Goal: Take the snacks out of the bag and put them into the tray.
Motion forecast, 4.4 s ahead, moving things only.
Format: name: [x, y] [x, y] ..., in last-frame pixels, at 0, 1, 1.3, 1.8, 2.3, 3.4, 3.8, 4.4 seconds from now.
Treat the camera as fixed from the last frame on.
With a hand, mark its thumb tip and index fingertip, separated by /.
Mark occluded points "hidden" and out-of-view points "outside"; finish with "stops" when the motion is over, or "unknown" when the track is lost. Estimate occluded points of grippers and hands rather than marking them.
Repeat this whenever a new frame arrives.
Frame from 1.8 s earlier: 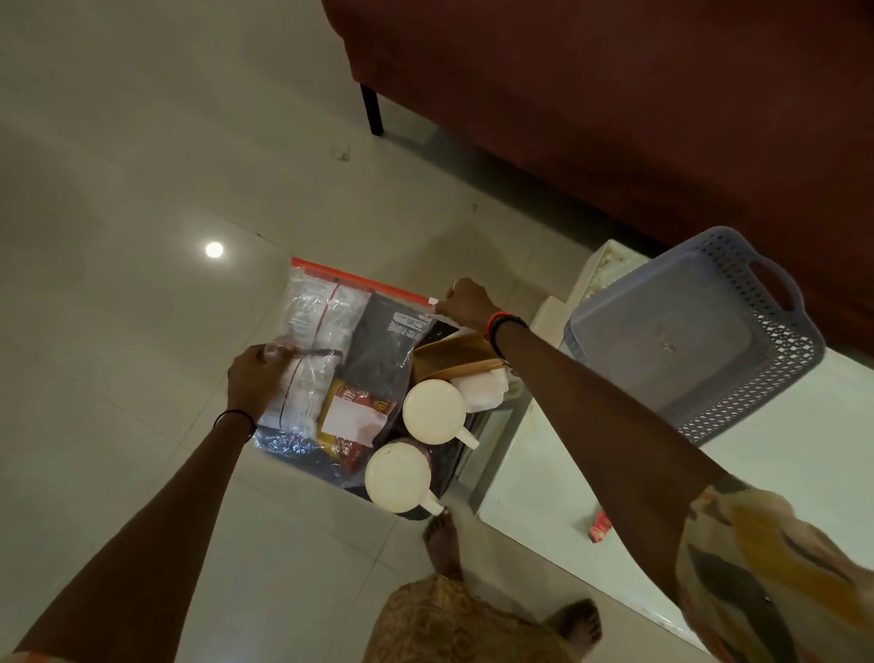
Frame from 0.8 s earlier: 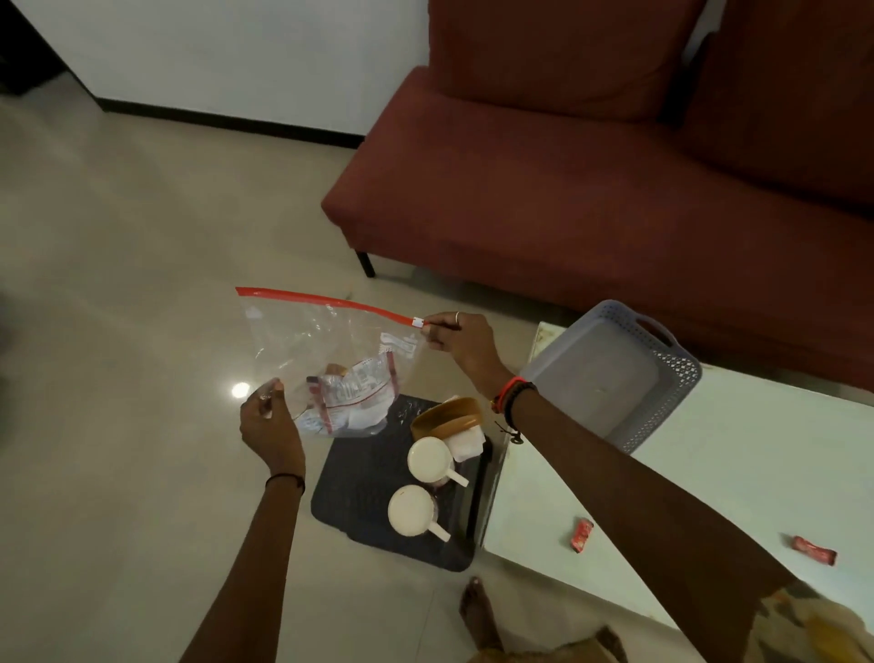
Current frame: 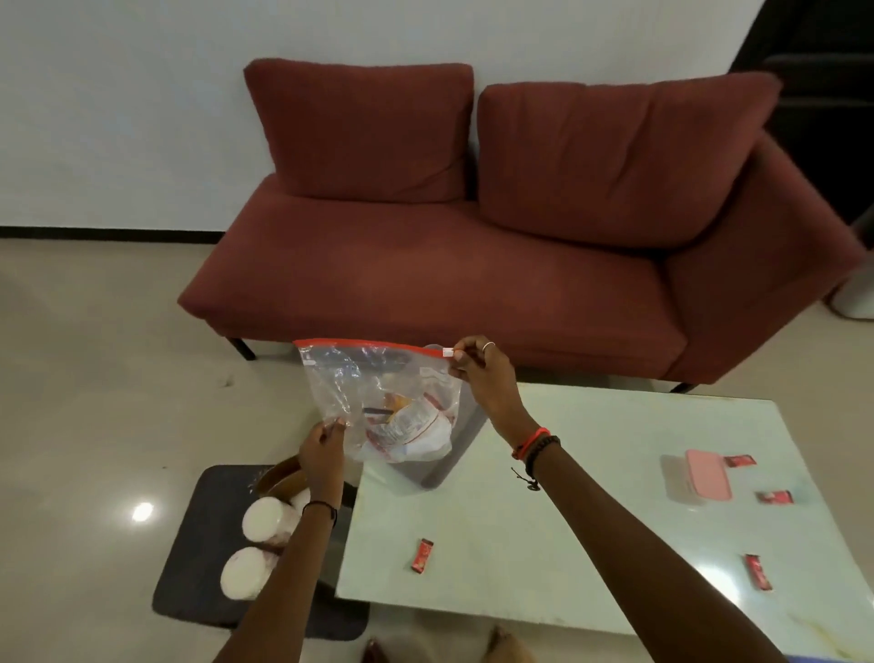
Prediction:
clear zip bag with red seal: [384, 399] [501, 458] [514, 456] [544, 455] [579, 439] [556, 456] [510, 501] [473, 507]
left hand: [342, 422]/[344, 432] [569, 415]/[557, 400] [573, 414]/[561, 404] [563, 420]/[547, 409] [529, 441]/[513, 433] [545, 415]/[538, 419] [520, 433]/[513, 443] [475, 443]/[467, 448]
right hand: [462, 356]/[454, 354] [583, 415]/[572, 407] [595, 418]/[577, 411] [613, 403]/[603, 401] [643, 382]/[642, 377] [612, 389]/[609, 388] [571, 420]/[563, 420] [458, 511]/[457, 500]

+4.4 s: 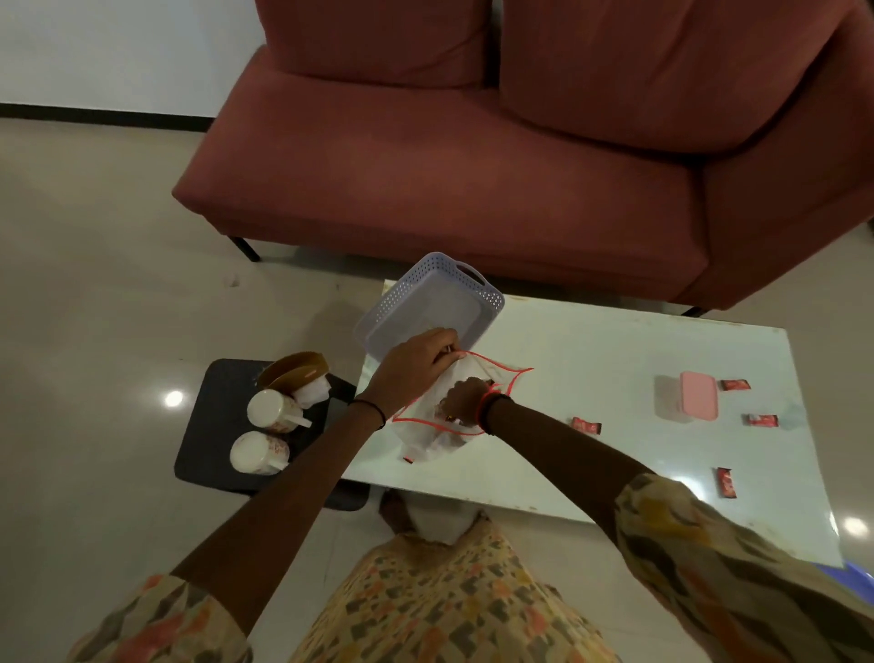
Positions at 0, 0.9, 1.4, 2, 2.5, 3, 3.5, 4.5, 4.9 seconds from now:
clear zip bag with red seal: [451, 407] [380, 307] [369, 275] [374, 278] [376, 276] [385, 286] [420, 299] [417, 311] [382, 285]
silver snack packet with red stripe: hidden hidden [446, 207] [472, 288] stops
silver and brown snack packet with black stripe: hidden hidden [369, 284] [372, 289] [374, 288] [381, 298] [393, 310] [417, 334] [409, 227]
left hand: [457, 348]/[449, 353] [385, 266]/[383, 268] [367, 241]/[367, 245] [367, 243]/[366, 245] [368, 241]/[366, 244] [379, 251]/[376, 254] [412, 267]/[410, 269] [412, 265]/[409, 268] [375, 247]/[374, 248]
right hand: [441, 411]/[441, 402] [386, 324]/[380, 318] [474, 218]/[471, 202] [480, 301]/[483, 295] [501, 288]/[500, 289] [458, 234]/[465, 240] [411, 330]/[409, 329] [425, 321]/[415, 312] [434, 225]/[426, 212]

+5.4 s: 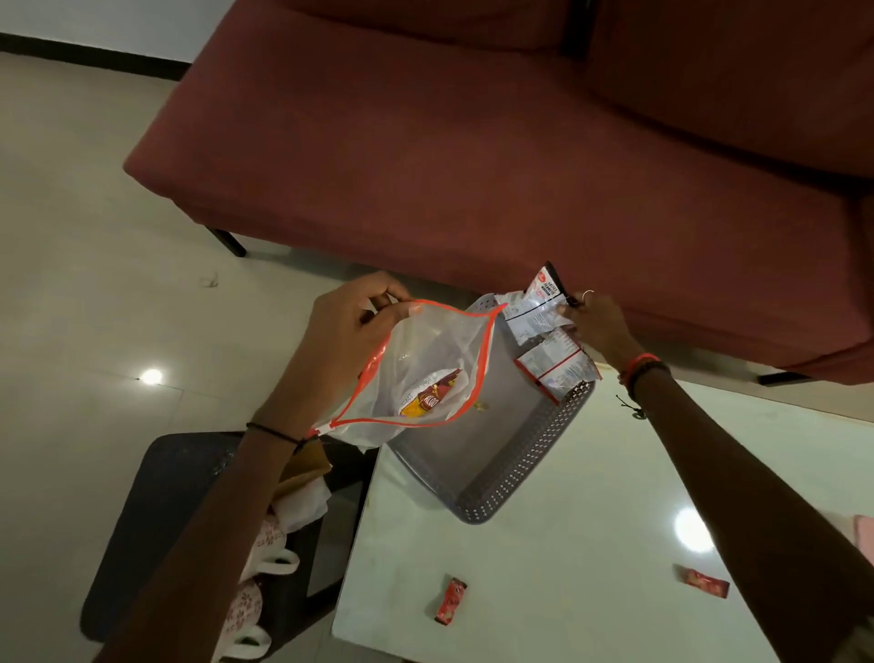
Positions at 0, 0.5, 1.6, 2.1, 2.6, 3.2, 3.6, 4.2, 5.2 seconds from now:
clear zip bag with red seal: [414, 373] [422, 374] [494, 458] [634, 566] [629, 576] [508, 560] [456, 483] [417, 447] [433, 458]
silver and brown snack packet with black stripe: [534, 306] [513, 326] stops
yellow and red snack packet: [430, 392] [434, 388] [490, 473] [515, 509] [537, 540] [562, 498] [642, 312] [543, 378] [541, 389]
left hand: [412, 298]/[412, 303] [417, 313]/[414, 312] [496, 390]/[492, 395] [644, 484]/[630, 465] [610, 488]/[608, 479] [459, 415]/[477, 423] [444, 402]/[442, 403] [410, 377]/[411, 379] [415, 390]/[414, 391]
right hand: [560, 309]/[563, 313] [529, 322]/[534, 317] [511, 433]/[497, 435] unknown

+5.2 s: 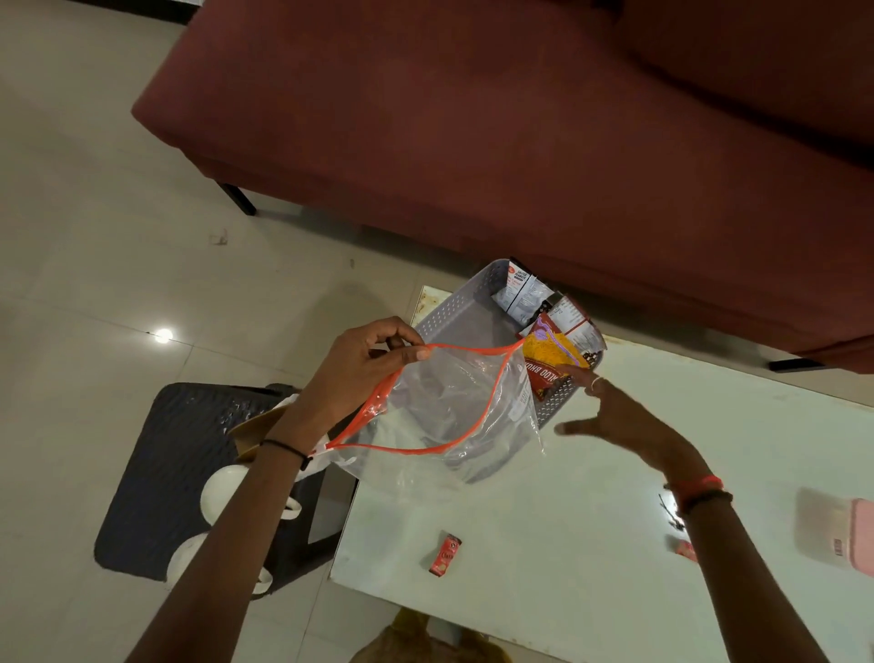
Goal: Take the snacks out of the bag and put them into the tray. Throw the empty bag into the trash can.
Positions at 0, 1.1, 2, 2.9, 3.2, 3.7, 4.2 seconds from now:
clear zip bag with red seal: [437, 414] outside outside outside outside outside outside
left hand: [423, 345]/[422, 347] outside outside outside outside outside outside
right hand: [550, 430]/[560, 367] [701, 627]/[681, 631] outside outside outside outside outside

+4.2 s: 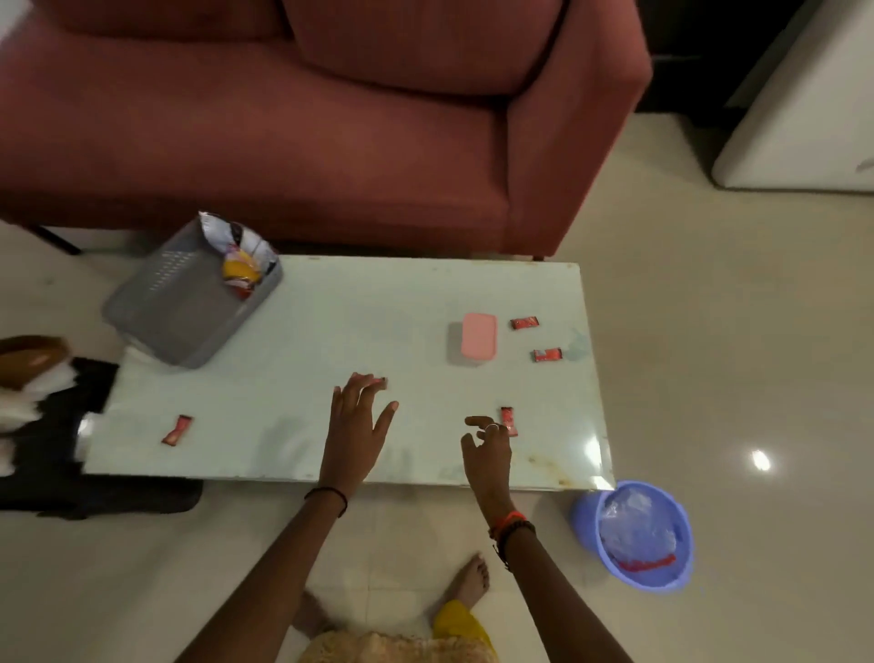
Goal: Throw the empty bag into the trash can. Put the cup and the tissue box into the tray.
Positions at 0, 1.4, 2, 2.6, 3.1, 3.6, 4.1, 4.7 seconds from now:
white floral mug: [6, 457] outside [9, 475] outside [50, 359] [155, 283] [180, 268] [174, 266]
white floral mug: [14, 407] [14, 407] outside [19, 422] [129, 330] [208, 305] [226, 301] [228, 292]
left hand: [393, 405]/[385, 386] outside outside outside [12, 357]/outside [133, 294]/[125, 258] [166, 283]/[160, 246] [163, 279]/[158, 248]
right hand: [470, 439]/[465, 425] outside outside outside [58, 335]/[100, 295] [148, 305]/[193, 278] [173, 298]/[220, 280] [173, 291]/[222, 284]

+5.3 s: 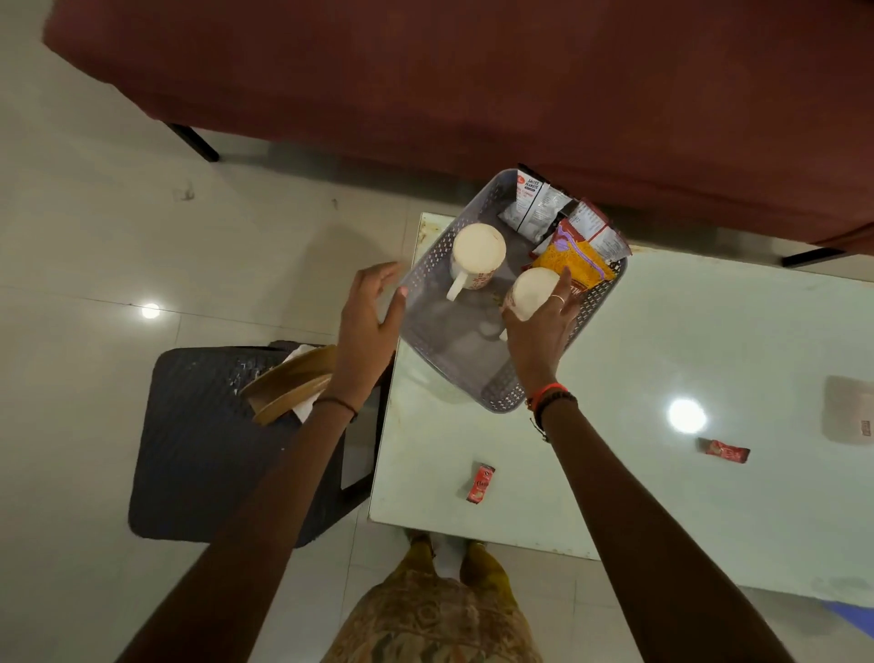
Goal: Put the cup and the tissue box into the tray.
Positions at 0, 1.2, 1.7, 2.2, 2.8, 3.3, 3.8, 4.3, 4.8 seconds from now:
brown wooden tissue holder: [289, 383] [287, 363] [448, 337] [467, 341] [459, 333] [452, 338] stops
white paper tissues: [306, 390] [306, 390] [306, 390] [306, 390] [306, 390] [311, 386] [310, 385] [375, 336] [455, 314]
left hand: [397, 296]/[388, 270] [262, 376]/[263, 336] [417, 334]/[435, 305] [439, 327]/[456, 306] [394, 304]/[396, 274] [295, 378]/[261, 370] [281, 382]/[274, 367] [347, 345]/[341, 329] [430, 303]/[429, 296]
right hand: [497, 310]/[558, 274] [340, 365]/[322, 332] [478, 363]/[482, 340] [491, 357]/[495, 345] [481, 346]/[495, 333] [319, 381]/[353, 374] [318, 396]/[333, 381] [396, 345]/[406, 339] [488, 336]/[492, 327]

